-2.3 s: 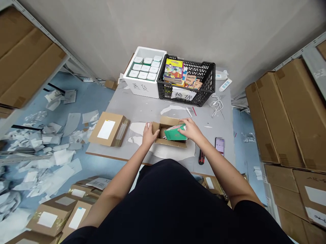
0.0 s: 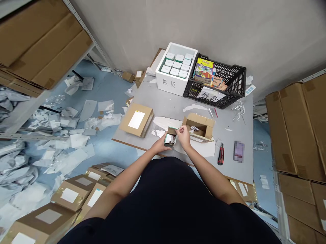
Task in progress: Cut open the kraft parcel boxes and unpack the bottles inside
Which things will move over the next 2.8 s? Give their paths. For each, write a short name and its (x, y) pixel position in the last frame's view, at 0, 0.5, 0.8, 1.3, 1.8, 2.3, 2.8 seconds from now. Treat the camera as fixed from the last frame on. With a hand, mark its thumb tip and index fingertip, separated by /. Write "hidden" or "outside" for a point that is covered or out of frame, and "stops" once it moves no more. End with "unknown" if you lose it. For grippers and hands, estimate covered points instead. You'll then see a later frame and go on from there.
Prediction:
light green bottle: (170, 140) (170, 139) (167, 140) (167, 141) (175, 133) (190, 137) (188, 136)
left hand: (172, 149)/(168, 132) (165, 138)/(166, 134) (164, 137)/(162, 140) (163, 137)/(161, 141) (164, 135)/(163, 139) (165, 136)/(164, 128) (181, 150)/(185, 136)
right hand: (176, 130)/(179, 130) (174, 140)/(171, 137) (172, 139)/(169, 135) (171, 143)/(167, 136) (181, 136)/(182, 122) (202, 130)/(205, 119) (207, 125)/(198, 115)

